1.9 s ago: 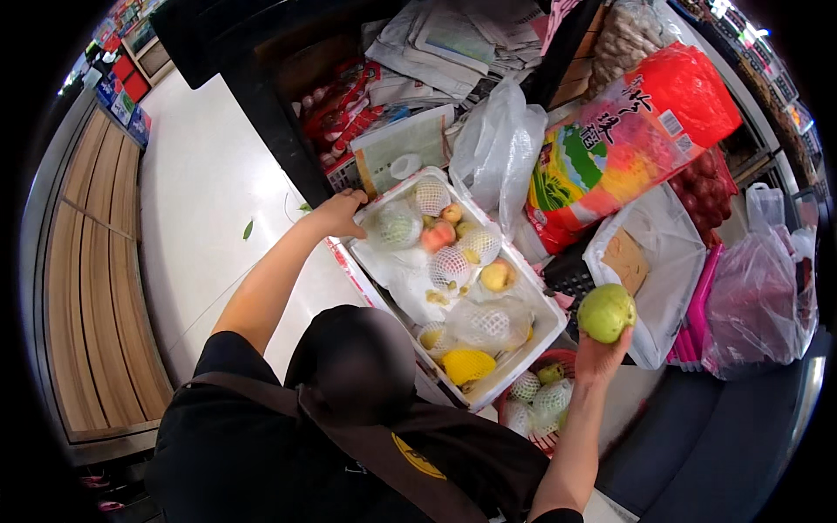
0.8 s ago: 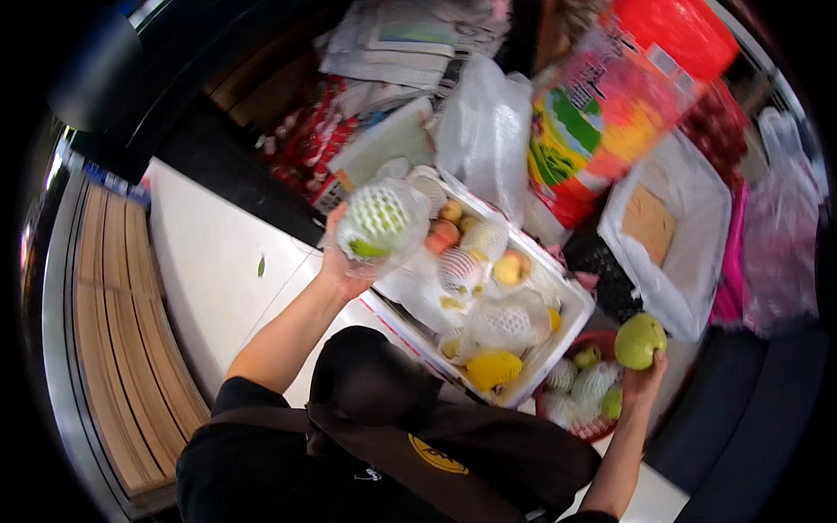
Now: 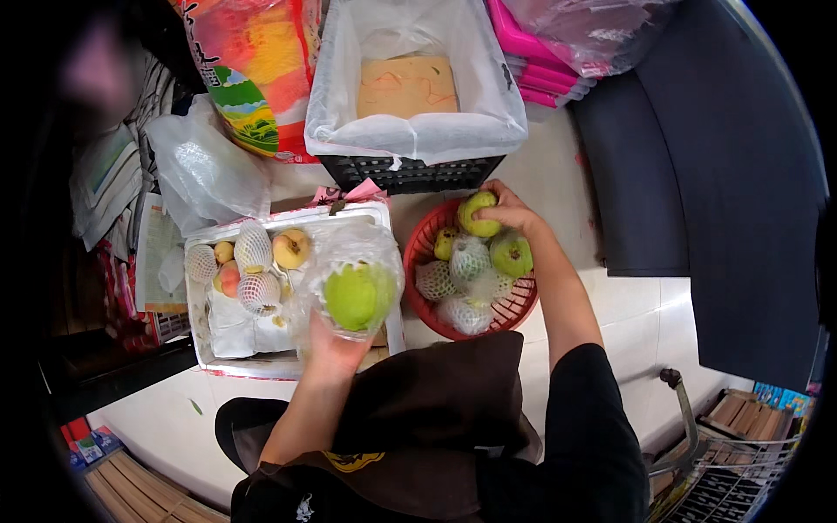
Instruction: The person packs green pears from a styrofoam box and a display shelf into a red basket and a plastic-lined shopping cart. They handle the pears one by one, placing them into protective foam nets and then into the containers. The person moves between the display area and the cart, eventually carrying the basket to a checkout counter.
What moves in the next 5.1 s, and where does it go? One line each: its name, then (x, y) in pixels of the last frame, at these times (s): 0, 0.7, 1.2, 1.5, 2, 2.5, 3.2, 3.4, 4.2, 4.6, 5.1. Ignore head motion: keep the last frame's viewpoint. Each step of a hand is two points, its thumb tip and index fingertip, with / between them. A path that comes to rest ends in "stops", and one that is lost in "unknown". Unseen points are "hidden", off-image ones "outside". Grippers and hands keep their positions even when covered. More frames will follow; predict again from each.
green pear in foam net and plastic: (354, 290) (371, 261) (374, 263) (388, 257) (461, 281) (426, 248) (434, 235) stops
empty white foam net in clear plastic: (316, 294) (316, 294) (316, 294) (316, 294) (316, 294) (316, 294) (316, 294) (316, 294) (312, 277) (221, 319) (222, 329)
left hand: (322, 281)/(344, 263) (350, 259)/(364, 242) (339, 246)/(360, 232) (341, 243)/(355, 228) (449, 283)/(491, 291) (455, 312)/(444, 310) (408, 252)/(424, 247) (415, 248)/(432, 251) (315, 310)/(320, 284) (228, 344)/(222, 317) (247, 415)/(240, 401)
right hand: (477, 214)/(479, 188) (488, 216)/(482, 199) (382, 293)/(389, 233) (394, 293)/(402, 226) (466, 310)/(463, 250) (420, 257)/(439, 235) (442, 254)/(457, 223) (444, 254)/(450, 222) (374, 308)/(347, 281) (370, 350)/(346, 353) (393, 364)/(364, 349)

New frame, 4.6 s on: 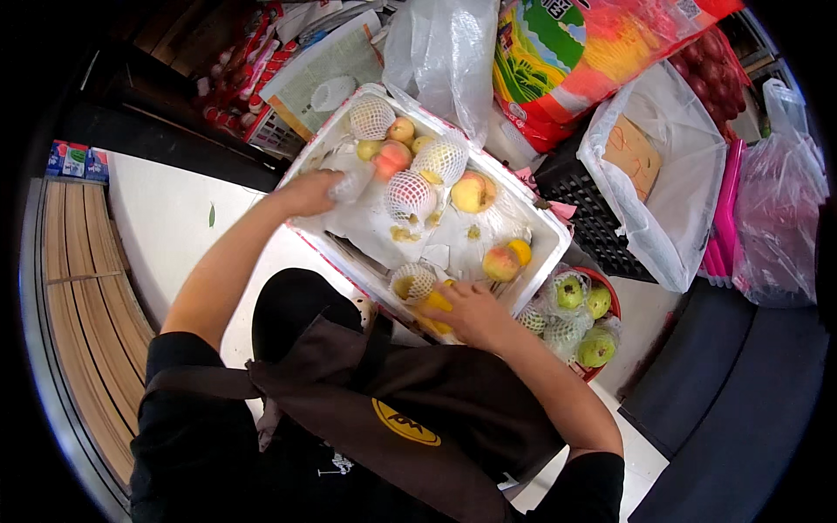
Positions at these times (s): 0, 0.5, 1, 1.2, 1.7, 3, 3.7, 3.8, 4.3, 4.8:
left hand: (330, 205)/(344, 177) (315, 300)/(319, 279) (328, 343)/(337, 328) (325, 358)/(341, 340) outside unknown
right hand: (458, 329)/(436, 313) (505, 373)/(496, 344) (491, 454)/(498, 428) (475, 468)/(485, 446) unknown

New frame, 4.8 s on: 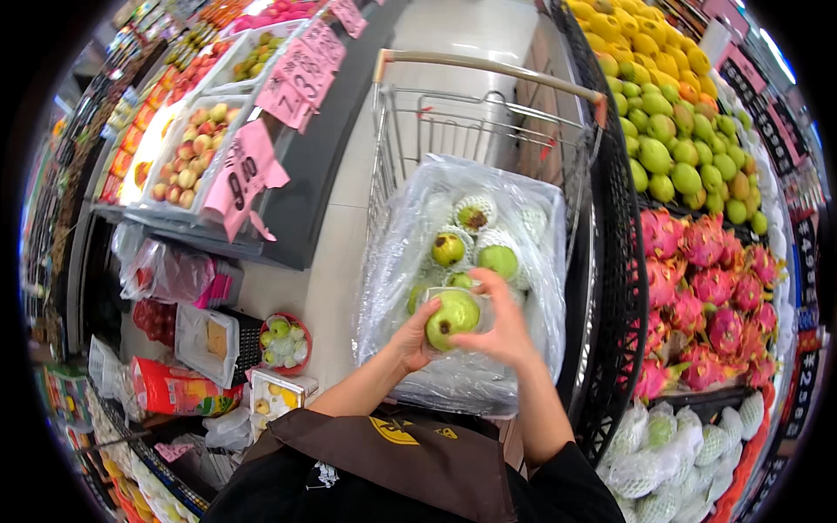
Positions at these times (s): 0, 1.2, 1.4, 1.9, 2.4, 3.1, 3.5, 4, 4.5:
green pear in foam net and plastic: (452, 318) (256, 400) (273, 412) (266, 417) (293, 359) stops
green pear in foam net: (497, 260) (524, 235) (471, 257) (264, 359) (299, 338) stops
pear in white foam net and plastic: (421, 295) (421, 295) (421, 295) (421, 295) (421, 295) (421, 295) (421, 295) (421, 295) (438, 320)
left hand: (439, 298)/(457, 299) (235, 408)/(244, 395) (251, 419)/(266, 406) (253, 414)/(262, 418) (285, 354)/(291, 370) (295, 364)/(288, 377) (300, 407)/(300, 403) (259, 390)/(258, 384) (434, 300)/(429, 281)
right hand: (455, 336)/(472, 276) (523, 233)/(554, 209) (469, 259)/(517, 242) (266, 364)/(264, 338) (297, 344)/(301, 323) (315, 349)/(311, 330) (319, 401)/(321, 388) (383, 363)/(382, 355) (449, 296)/(474, 268)

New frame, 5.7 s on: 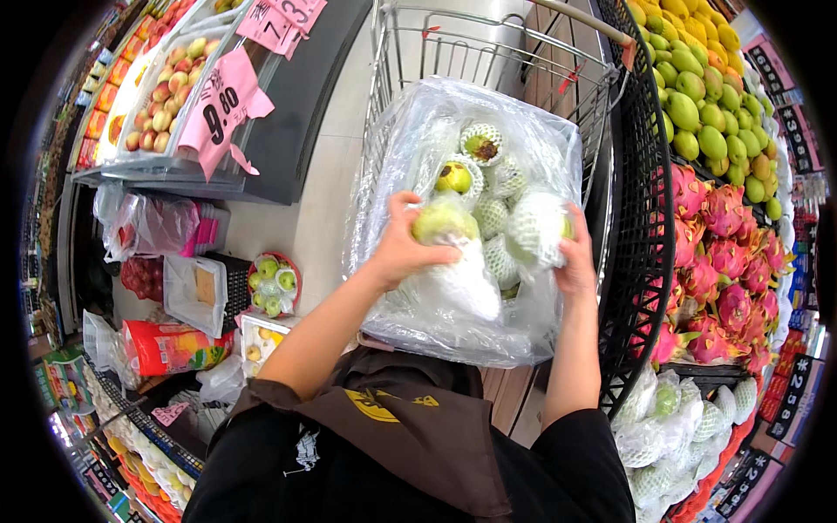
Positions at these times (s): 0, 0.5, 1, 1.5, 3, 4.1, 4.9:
pear in white foam net and plastic: (451, 242) (169, 348) (246, 334) (277, 296) hidden hidden hidden
green pear in foam net and plastic: (541, 230) (350, 337) (257, 290) (267, 269) hidden hidden hidden
yellowish bruised pear in foam net: (454, 178) hidden hidden hidden hidden (440, 184) (470, 254)
brown-spotted pear in foam net: (481, 144) (481, 144) (481, 144) (481, 144) (481, 144) (476, 144) (525, 181)
left hand: (454, 255)/(424, 202) (176, 346)/(150, 348) (262, 332)/(241, 332) (295, 295)/(273, 292) (276, 365)/(272, 358) (455, 175)/(421, 183) (476, 280)/(466, 231)
right hand: (558, 241)/(561, 203) (363, 384)/(409, 289) (263, 291)/(271, 270) (269, 269)/(272, 255) (271, 354)/(264, 338) (466, 144)/(482, 124) (551, 170)/(548, 154)

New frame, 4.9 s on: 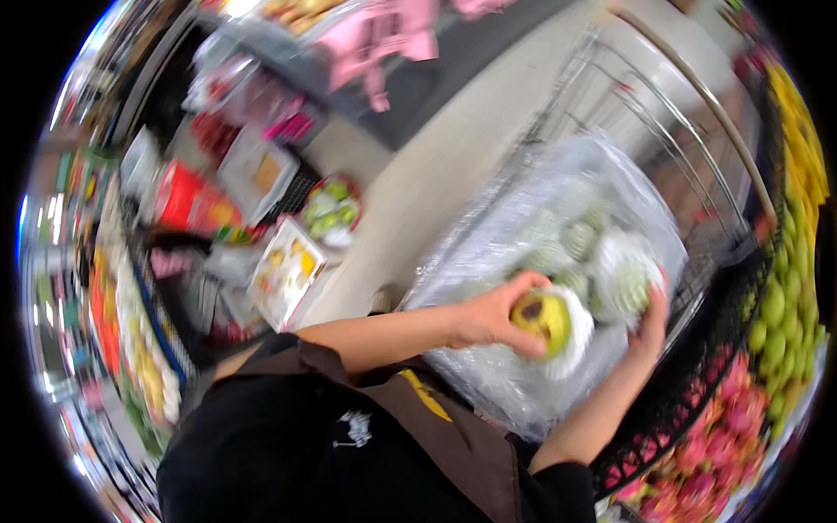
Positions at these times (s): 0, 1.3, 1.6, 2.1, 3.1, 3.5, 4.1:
yellowish bruised pear in foam net: (545, 324) (321, 187) (324, 191) (322, 188) hidden hidden hidden
brown-spotted pear in foam net: (623, 281) (341, 193) (339, 199) (337, 195) hidden hidden hidden
left hand: (538, 353)/(551, 297) (324, 195)/(315, 181) (325, 197)/(322, 181) (323, 197)/(319, 178) (301, 301)/(300, 300) (316, 267)/(317, 262) (599, 222)/(592, 203)
right hand: (647, 284)/(650, 263) (343, 198)/(362, 189) (347, 214)/(359, 194) (346, 214)/(359, 190) (299, 292)/(308, 283) (320, 356)/(333, 347) (435, 492)/(451, 491)

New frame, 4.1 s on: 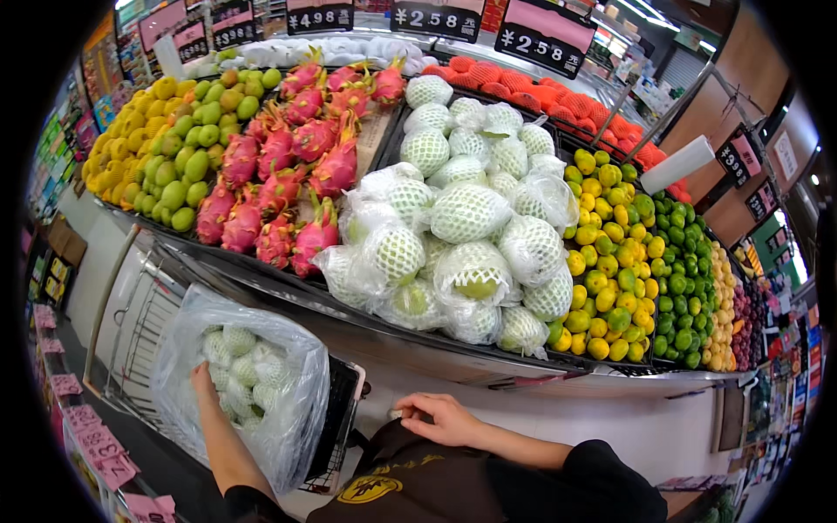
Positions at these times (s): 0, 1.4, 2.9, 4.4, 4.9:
pale pear fully wrapped in foam net: hidden (398, 235) hidden (468, 183) (468, 183)
pale pear fully wrapped in foam net: hidden hidden (224, 378) (290, 139) (469, 123)
left hand: (202, 360)/(199, 366) (211, 354)/(203, 346) (228, 381)/(214, 378) (259, 153)/(279, 140) (228, 194)/(212, 177)
right hand: (405, 425)/(397, 410) (335, 233)/(357, 165) (277, 391)/(265, 372) (455, 124)/(458, 52) (473, 123)/(471, 97)

